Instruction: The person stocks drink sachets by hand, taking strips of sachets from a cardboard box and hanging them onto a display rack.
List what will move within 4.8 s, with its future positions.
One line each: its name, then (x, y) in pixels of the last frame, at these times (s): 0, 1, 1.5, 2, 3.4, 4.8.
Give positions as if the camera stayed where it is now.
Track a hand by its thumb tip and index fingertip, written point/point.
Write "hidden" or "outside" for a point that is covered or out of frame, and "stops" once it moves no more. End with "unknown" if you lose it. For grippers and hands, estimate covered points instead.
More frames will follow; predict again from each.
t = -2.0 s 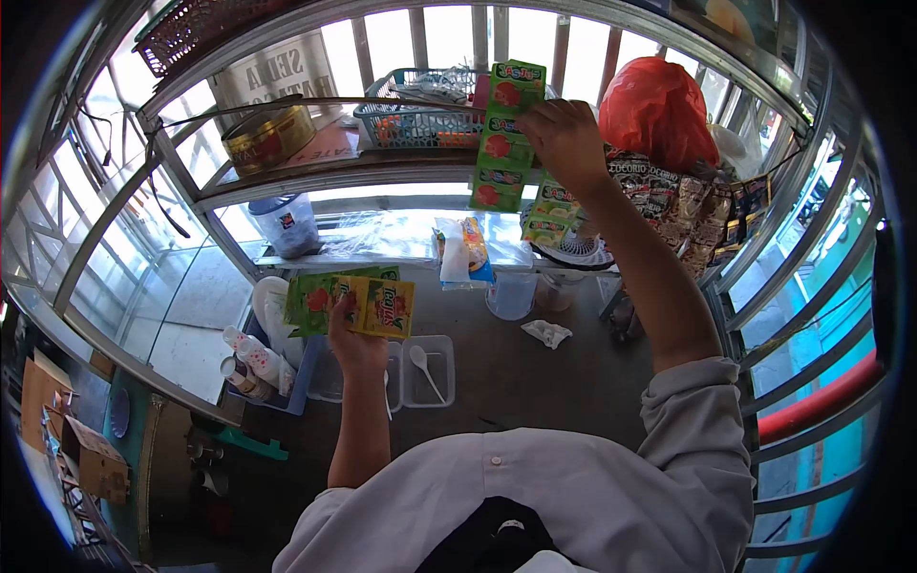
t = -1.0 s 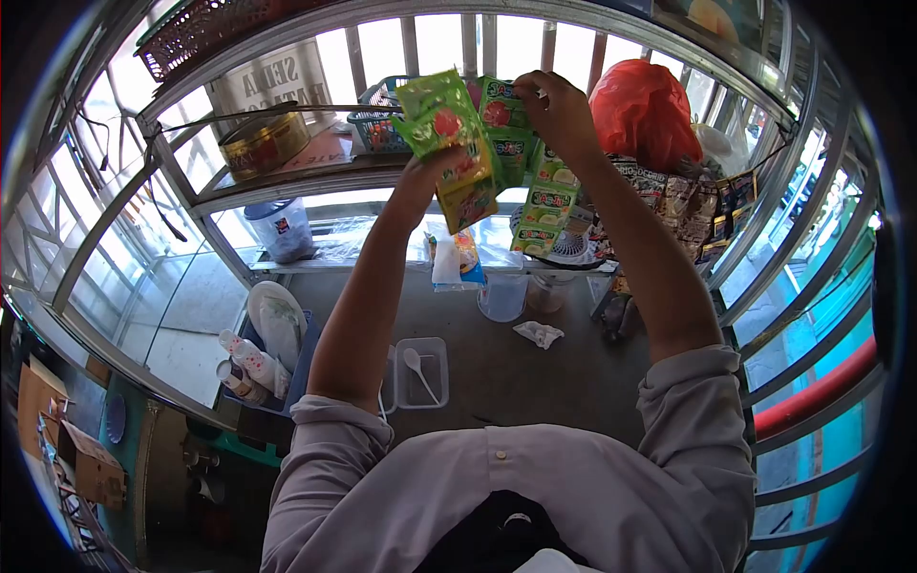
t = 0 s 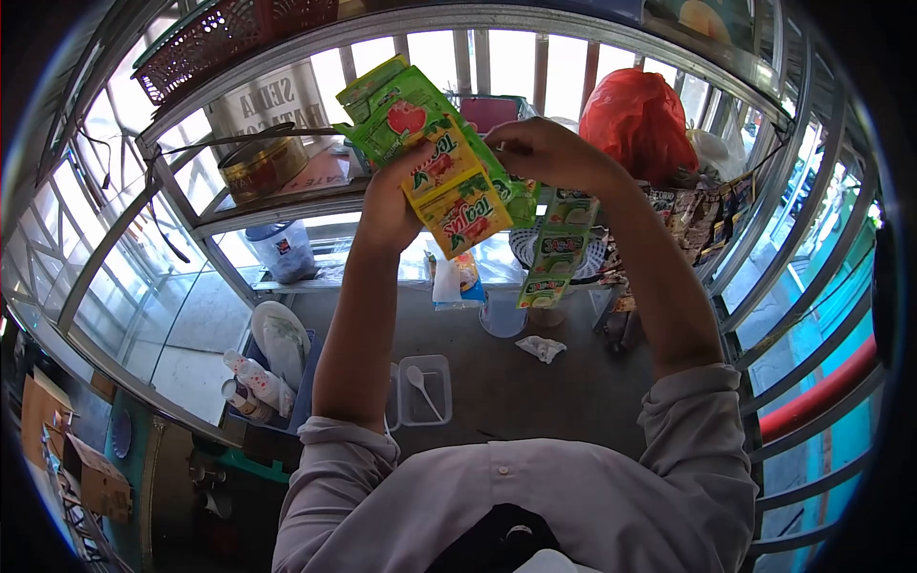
green guava sachet strip: (519, 193) (517, 207) (509, 191) (495, 212) stops
green guava sachet strip: (401, 117) (431, 188) (448, 213) (410, 206) (429, 257) (488, 158)
yellow Teajus sachet strip: (456, 198) (455, 271) (479, 273) (456, 266) (331, 224) (391, 228)
left hand: (425, 143)/(445, 124) (445, 212)/(469, 189) (465, 238)/(470, 227) (416, 217)/(443, 208) (353, 220)/(372, 207) (352, 185)/(378, 172)
right hand: (488, 162)/(482, 154) (508, 164)/(511, 168) (514, 166)/(512, 140) (459, 248)/(452, 202) (468, 285)/(442, 250) (528, 104)/(498, 121)

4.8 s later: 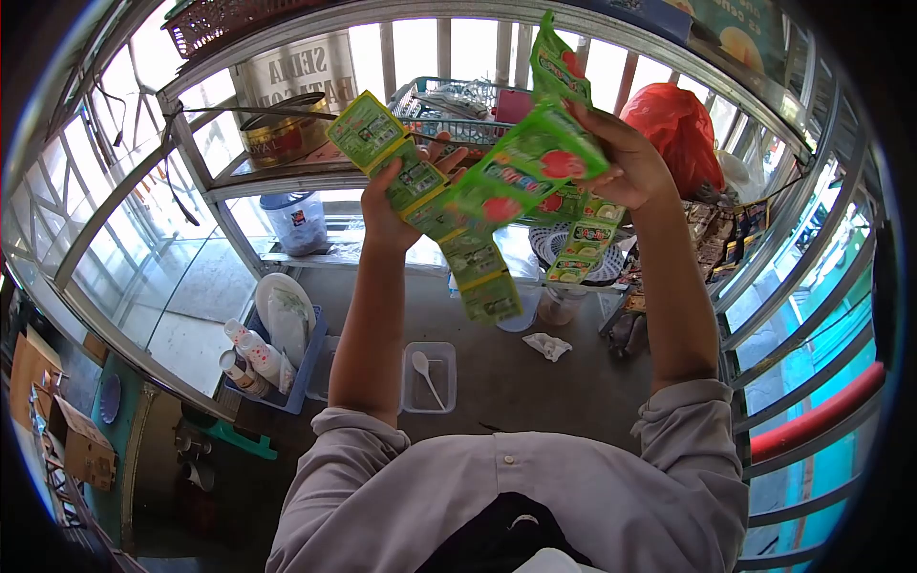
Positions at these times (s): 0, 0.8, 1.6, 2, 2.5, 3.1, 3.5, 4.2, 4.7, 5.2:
green guava sachet strip: (542, 150) (504, 216) (500, 190) (498, 177) (499, 156) (486, 217) (515, 125) (514, 121) (504, 138) (510, 131)
yellow Teajus sachet strip: (430, 208) (419, 218) (418, 241) (423, 235) (456, 211) (359, 211) (433, 186) (455, 176) (457, 194) (461, 192)
left hand: (395, 158)/(423, 149) (379, 162)/(414, 140) (385, 189)/(426, 179) (410, 189)/(432, 173) (458, 171)/(466, 167) (371, 194)/(391, 174) (408, 138)/(434, 116) (435, 141)/(460, 119) (423, 133)/(446, 114) (433, 142)/(452, 118)
right hand: (587, 105)/(554, 116) (499, 160)/(492, 138) (517, 152)/(506, 117) (522, 148)/(510, 124) (575, 126)/(567, 111) (523, 215)/(520, 202) (532, 122)/(536, 118) (508, 152)/(518, 123) (523, 138)/(523, 123) (499, 164)/(505, 141)

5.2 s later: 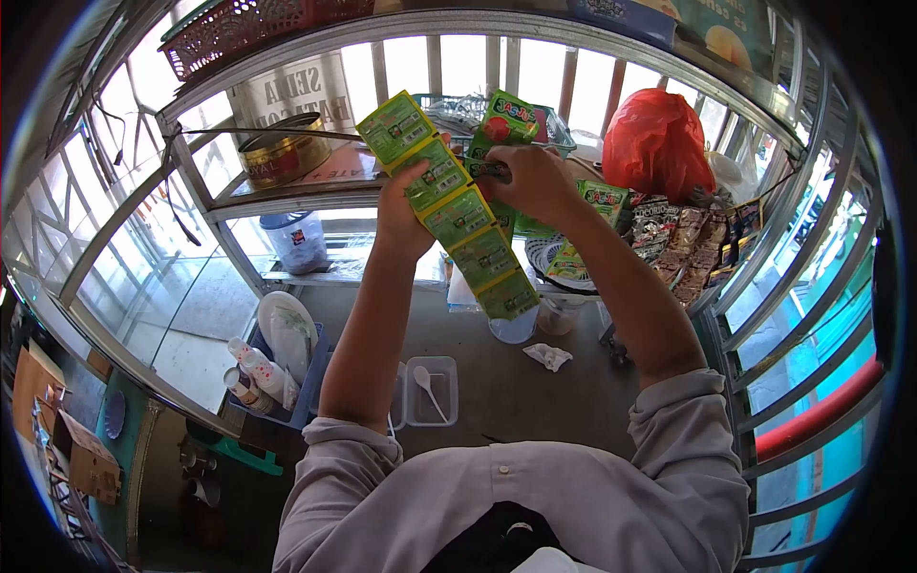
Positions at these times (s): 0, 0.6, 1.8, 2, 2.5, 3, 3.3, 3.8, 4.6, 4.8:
green guava sachet strip: (500, 146) (499, 203) hidden hidden hidden hidden hidden (502, 197) hidden hidden
yellow Teajus sachet strip: (454, 209) (452, 249) (493, 195) (490, 142) (438, 204) (422, 194) (432, 205) (448, 192) (448, 192) hidden
left hand: (424, 162)/(442, 137) (436, 196)/(455, 175) (483, 184)/(496, 170) (443, 147)/(450, 135) (378, 145)/(382, 141) (366, 146)/(373, 139) (376, 188)/(382, 163) (353, 357)/(356, 346) (233, 548)/(233, 540) outside
right hand: (490, 180)/(495, 157) (492, 178)/(488, 151) (434, 254)/(449, 233) (455, 182)/(465, 165) (416, 156)/(415, 129) (419, 166)/(410, 142) (439, 175)/(438, 149) (445, 340)/(433, 310) (255, 501)/(238, 498) (199, 536)/(187, 534)

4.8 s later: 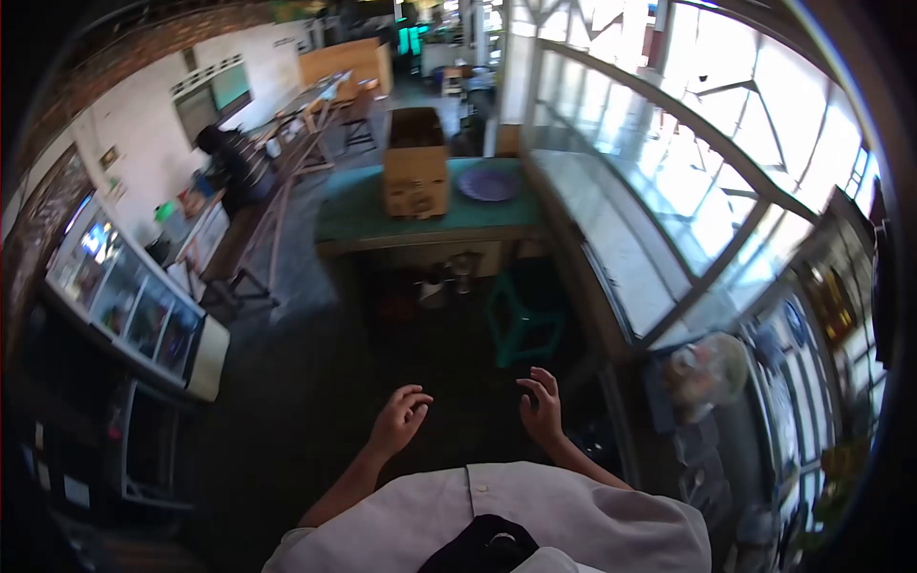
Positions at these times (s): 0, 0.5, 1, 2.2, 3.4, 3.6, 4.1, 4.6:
dark red Marimas sachet strip: hidden hidden hidden (380, 96) (344, 142) (337, 144) (321, 153) (353, 139)
beige and brown sachet strip: hidden hidden (399, 143) (399, 143) (399, 143) (398, 143) (396, 96) (492, 73)
left hand: (428, 408)/(431, 400) (378, 311)/(381, 307) (342, 213)/(344, 210) (383, 107)/(386, 103) (341, 122)/(339, 125) (334, 125)/(333, 126) (318, 133)/(316, 133) (350, 122)/(351, 123)
right hand: (527, 399)/(521, 384) (479, 259)/(472, 252) (421, 122)/(415, 120) (366, 88)/(371, 85) (397, 165)/(394, 154) (398, 161)/(397, 155) (406, 108)/(415, 102) (500, 69)/(507, 64)

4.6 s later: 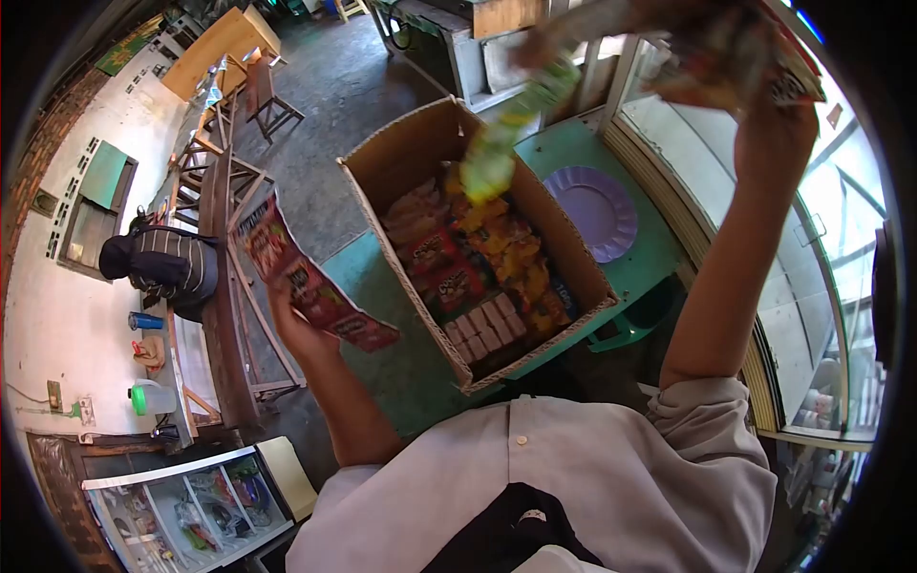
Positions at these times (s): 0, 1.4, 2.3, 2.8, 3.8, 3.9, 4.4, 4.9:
dark red Marimas sachet strip: (308, 279) (845, 382) hidden hidden (814, 520) hidden hidden hidden
beige and brown sachet strip: (709, 50) (794, 371) (770, 572) hidden (802, 518) (810, 524) stops
lime green sachet strip: (513, 129) (731, 348) outside hidden (783, 538) stops
red Cocorio sachet strip: (441, 272) hidden (765, 458) (806, 507) hidden hidden hidden hidden
left hand: (278, 278)/(279, 260) (434, 265)/(459, 222) (792, 438)/(795, 428) (813, 511)/(822, 497) unknown
right hand: (744, 58)/(753, 40) (808, 385)/(819, 374) unknown

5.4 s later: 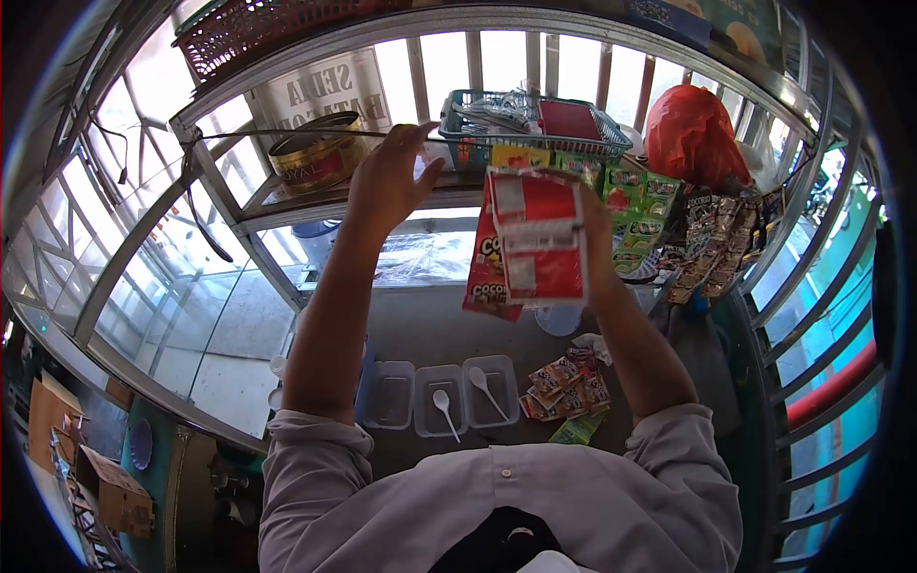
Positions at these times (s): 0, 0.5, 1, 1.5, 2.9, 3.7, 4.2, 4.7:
beige and brown sachet strip: (565, 388) (565, 388) (565, 388) (565, 388) (565, 388) (542, 392) (504, 358) (258, 358)
red Cocorio sachet strip: (524, 238) (479, 187) (463, 198) (466, 219) (467, 198) stops
left hand: (439, 159)/(436, 130) (429, 156)/(428, 148) (426, 148)/(398, 131) (469, 182)/(444, 158) (468, 397)/(469, 388) (431, 396)/(435, 387) (367, 367)/(374, 357) (376, 387)/(383, 324)
right hand: (553, 217)/(542, 183) (461, 151)/(470, 126) (453, 173)/(462, 144) (480, 206)/(471, 168) (570, 398)/(572, 371) (551, 388)/(548, 357) (548, 326)/(553, 335) (357, 359)/(369, 350)

